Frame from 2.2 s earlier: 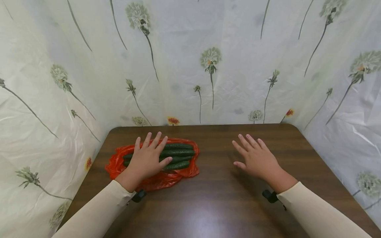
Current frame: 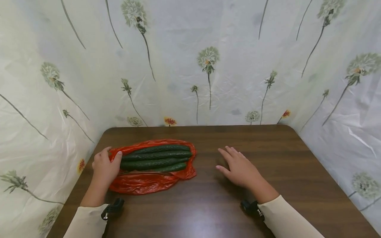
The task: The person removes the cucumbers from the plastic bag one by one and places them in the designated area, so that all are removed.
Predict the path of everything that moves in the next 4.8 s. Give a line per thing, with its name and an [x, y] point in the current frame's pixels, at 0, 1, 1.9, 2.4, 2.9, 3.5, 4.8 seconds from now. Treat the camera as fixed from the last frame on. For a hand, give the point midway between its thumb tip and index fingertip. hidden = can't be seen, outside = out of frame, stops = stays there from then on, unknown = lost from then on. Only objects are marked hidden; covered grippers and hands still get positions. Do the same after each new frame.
left hand: [126, 148] [119, 157] [121, 160] stops
right hand: [224, 156] [208, 158] [189, 161] [177, 163] [169, 163] [162, 162] [159, 160]

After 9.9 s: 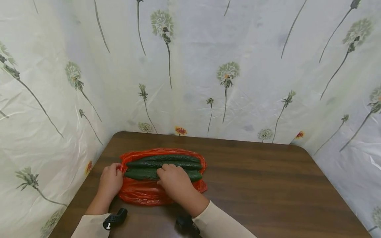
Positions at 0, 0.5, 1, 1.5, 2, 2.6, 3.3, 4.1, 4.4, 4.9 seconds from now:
slender green cucumber: [164, 175] [164, 175] [166, 175] [168, 175] [169, 176] [173, 177] [179, 175] [191, 173] [197, 172] [209, 169]
right hand: [167, 178] [168, 177] [168, 178] [168, 177] [169, 178] [172, 178] [180, 175] [192, 173] [198, 173] [209, 171]

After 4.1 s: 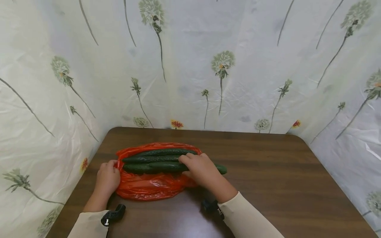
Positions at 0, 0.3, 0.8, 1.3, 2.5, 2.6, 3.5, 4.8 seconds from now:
slender green cucumber: [188, 167] [194, 166] [206, 163] [218, 163] [244, 161] [246, 160] [254, 162] [254, 161]
right hand: [189, 167] [195, 167] [206, 164] [216, 163] [240, 160] [242, 159] [251, 160] [246, 157]

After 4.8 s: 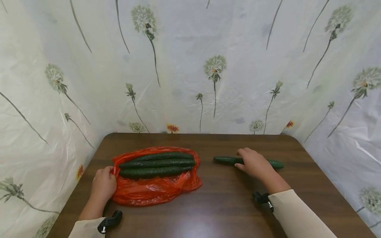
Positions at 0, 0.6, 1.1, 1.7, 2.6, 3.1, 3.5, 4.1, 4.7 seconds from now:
right hand: [242, 158] [219, 158] [208, 158] [195, 160] [181, 164] [174, 165] [169, 165] [164, 167] [159, 170]

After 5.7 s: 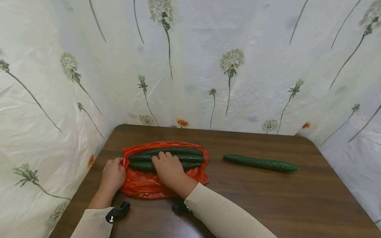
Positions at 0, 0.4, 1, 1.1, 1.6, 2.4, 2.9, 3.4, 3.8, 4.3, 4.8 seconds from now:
tapered green cucumber: [165, 166] [165, 166] [165, 165] [165, 164] [168, 160] [182, 160] [193, 161] [202, 161] [207, 161] [217, 162] [226, 165]
right hand: [166, 164] [166, 164] [165, 163] [165, 162] [168, 162] [182, 160] [192, 161] [202, 159] [206, 160] [215, 161] [224, 163]

